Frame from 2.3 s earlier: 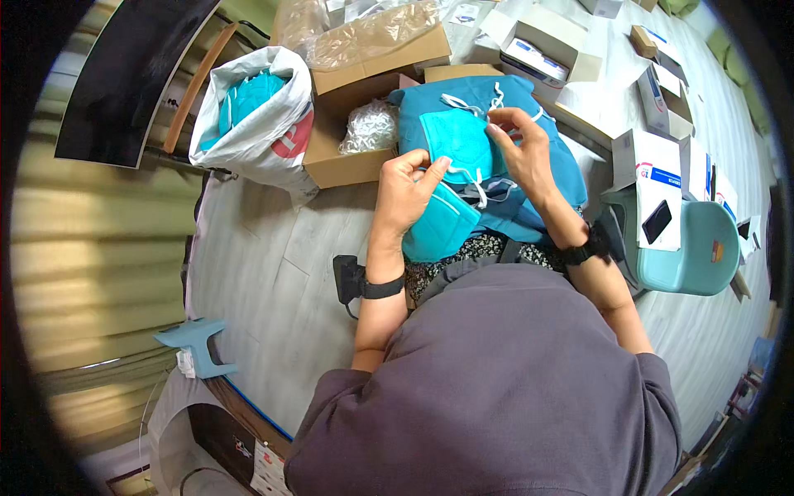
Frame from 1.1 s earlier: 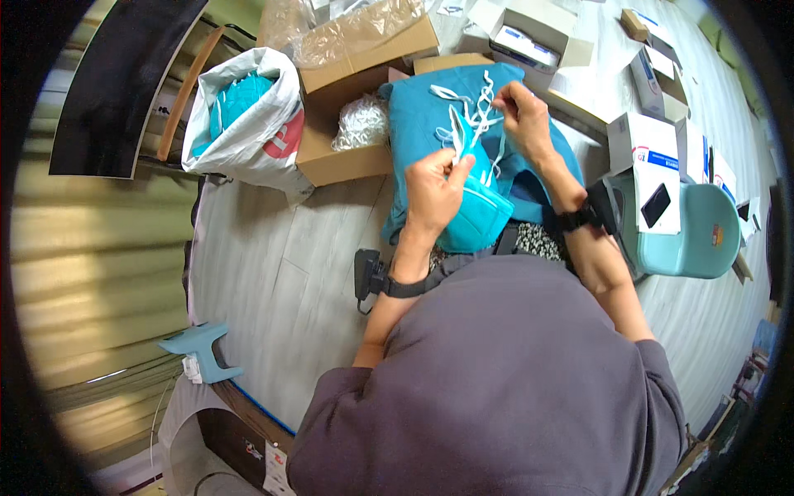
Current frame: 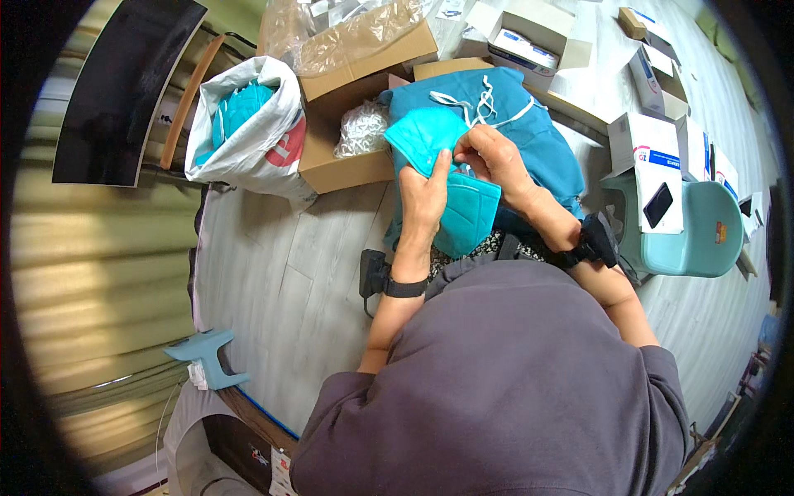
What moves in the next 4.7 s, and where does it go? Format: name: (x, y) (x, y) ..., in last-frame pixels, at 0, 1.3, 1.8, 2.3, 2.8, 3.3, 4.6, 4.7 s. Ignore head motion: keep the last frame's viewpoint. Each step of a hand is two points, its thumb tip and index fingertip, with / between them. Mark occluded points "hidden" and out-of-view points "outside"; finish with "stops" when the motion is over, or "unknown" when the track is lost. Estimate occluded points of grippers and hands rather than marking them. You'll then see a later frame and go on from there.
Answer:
bunch of teal folded masks: (450, 180) (460, 195) (431, 161) (449, 174) (405, 165) (390, 207) (456, 167) (436, 159)
bundle of white elastic straps: (475, 105) (475, 105) (475, 105) (475, 105) (475, 105) (445, 136) hidden hidden
left hand: (447, 153)/(445, 150) (455, 168)/(436, 186) (410, 139)/(412, 160) (428, 151)/(426, 171) (382, 150)/(385, 148) (347, 165)/(376, 189) (447, 184)/(449, 187) (426, 171)/(430, 173)
right hand: (466, 151)/(466, 149) (496, 116)/(497, 117) (451, 140)/(472, 119) (478, 137)/(478, 134) (519, 119)/(518, 109) (460, 179)/(450, 142) (385, 87)/(374, 66) (411, 86)/(402, 71)

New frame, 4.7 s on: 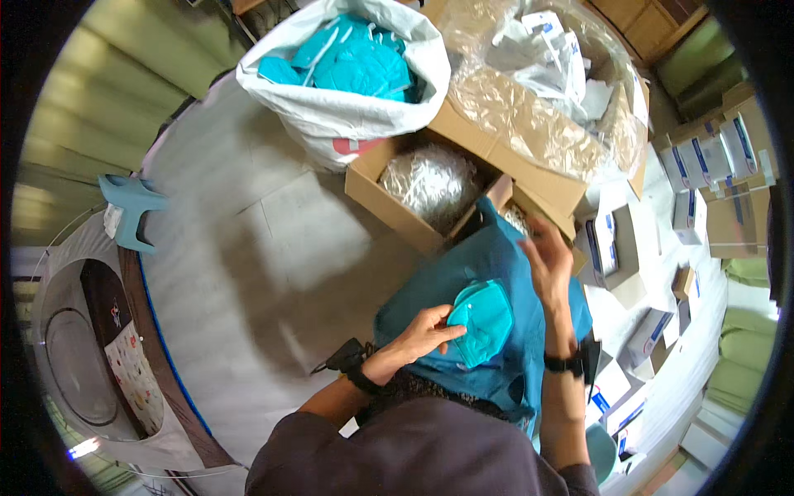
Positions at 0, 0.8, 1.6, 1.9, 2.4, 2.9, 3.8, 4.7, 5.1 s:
stack of white mask packets: (600, 233) (600, 233) (600, 233) (603, 231) (603, 232) (607, 223) (603, 328) (578, 382) (545, 393)
left hand: (466, 329)/(464, 325) (507, 319)/(527, 291) (494, 309)/(502, 301) (486, 307)/(495, 298) (501, 302)/(515, 292) (513, 299)/(520, 293) (505, 327)/(525, 305) (529, 353)/(563, 322) (492, 343)/(524, 335)
right hand: (526, 245)/(534, 221) (571, 320)/(569, 316) (593, 244)/(590, 247) (590, 236)/(590, 247) (582, 240)/(578, 249) (590, 234)/(589, 244) (567, 344)/(569, 333) (530, 372)/(535, 358) (536, 376)/(549, 369)

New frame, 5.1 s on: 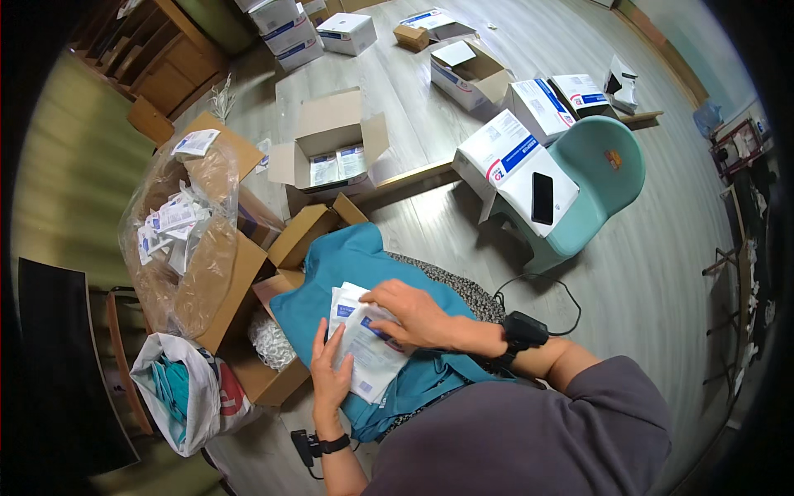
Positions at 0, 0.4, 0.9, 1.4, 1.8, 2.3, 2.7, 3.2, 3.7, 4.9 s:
stack of white mask packets: (368, 341) (362, 346) (353, 340) (353, 340) (354, 348) (362, 361) (363, 365) (363, 350) (358, 341) (358, 348)
left hand: (349, 358)/(343, 328) (358, 358)/(349, 343) (365, 366)/(357, 366) (386, 378)/(381, 380) (350, 371)/(348, 386) (355, 346)/(341, 342) (348, 357)/(340, 357) (368, 349)/(365, 355) (323, 326)/(316, 332) (377, 341)/(376, 346)
right hand: (376, 327)/(372, 311) (372, 338)/(359, 319) (363, 359)/(367, 352) (357, 333)/(368, 330) (374, 330)/(381, 325) (362, 325)/(366, 313) (343, 344)/(348, 337) (349, 321)/(362, 318) (363, 294)/(370, 288) (358, 302)/(368, 298)

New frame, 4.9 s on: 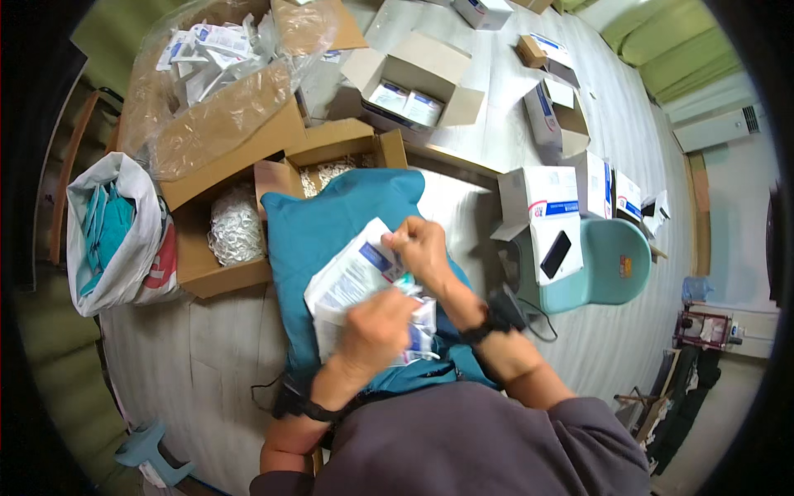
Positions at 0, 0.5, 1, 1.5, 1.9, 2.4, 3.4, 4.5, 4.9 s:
stack of white mask packets: (370, 295) (356, 300) (366, 307) (365, 311) (364, 317) (363, 319) (365, 301) (373, 313) (369, 302)
left hand: (407, 300)/(405, 306) (342, 249)/(332, 262) (370, 255)/(366, 245) (370, 264)/(365, 250) (373, 275)/(363, 268) (383, 284)/(382, 286) (373, 244)/(367, 235) (326, 278)/(331, 278) (359, 339)/(329, 241)
right hand: (384, 246)/(396, 248) (387, 260)/(400, 261) (396, 244)/(404, 222) (397, 250)/(400, 227) (392, 253)/(395, 234) (384, 269)/(393, 271) (392, 232)/(400, 221) (400, 213)/(408, 222) (406, 208)/(412, 215)

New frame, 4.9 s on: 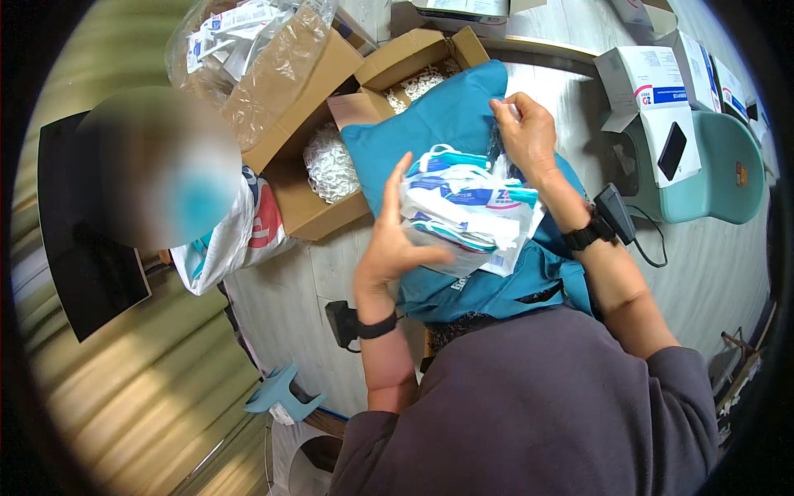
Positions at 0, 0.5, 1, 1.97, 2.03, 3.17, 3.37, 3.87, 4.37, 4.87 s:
stack of white mask packets: (469, 217) (434, 234) (419, 239) (425, 239) (446, 250) (584, 47) outside outside outside hidden
left hand: (456, 261)/(410, 159) (407, 206)/(421, 198) (382, 214)/(413, 210) (339, 183)/(380, 171) (333, 170)/(382, 149) (493, 219)/(490, 182) (487, 222)/(489, 201) (490, 223)/(490, 207) (490, 224)/(491, 200) (482, 222)/(468, 176)
right hand: (492, 105)/(502, 111) (504, 129)/(508, 94) (472, 247)/(433, 206) (514, 235)/(483, 212) (517, 237)/(489, 208) (631, 70)/(606, 68) (623, 60)/(600, 59) outside outside (468, 52)/(461, 56)

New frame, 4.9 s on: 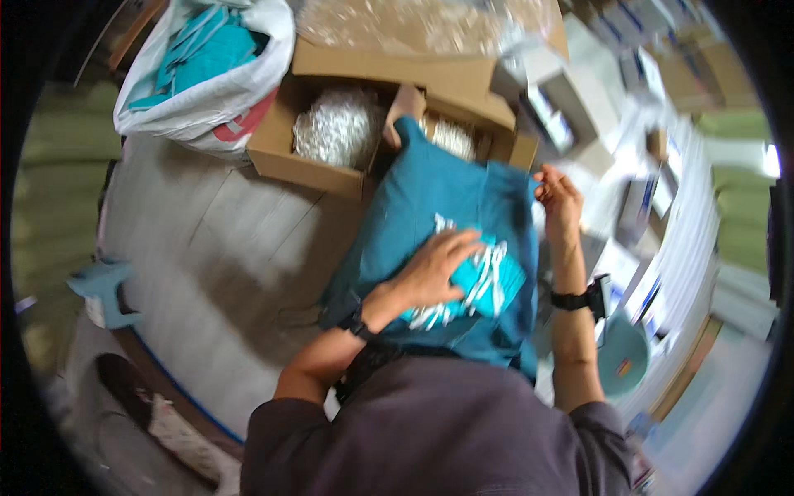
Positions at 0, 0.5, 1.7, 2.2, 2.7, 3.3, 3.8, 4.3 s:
pile of teal masks with white straps: (462, 275) (444, 270) (446, 284) stops
teal mask with white straps: hidden (489, 277) (565, 367) (576, 345) (611, 358) (526, 362) (506, 349) (502, 318)
left hand: (460, 287)/(483, 249) (459, 280)/(474, 272) (512, 351)/(539, 363) (539, 373)/(553, 348) (440, 453)/(438, 444) (525, 349)/(521, 364) (510, 367)/(494, 381) (483, 337)/(478, 352)
right hand: (551, 173)/(541, 168) (521, 273)/(515, 271) (601, 368)/(598, 354) (607, 346)/(607, 338) (620, 297)/(610, 294) (567, 308)/(578, 290) (520, 353)/(535, 360) (535, 270)/(551, 290)

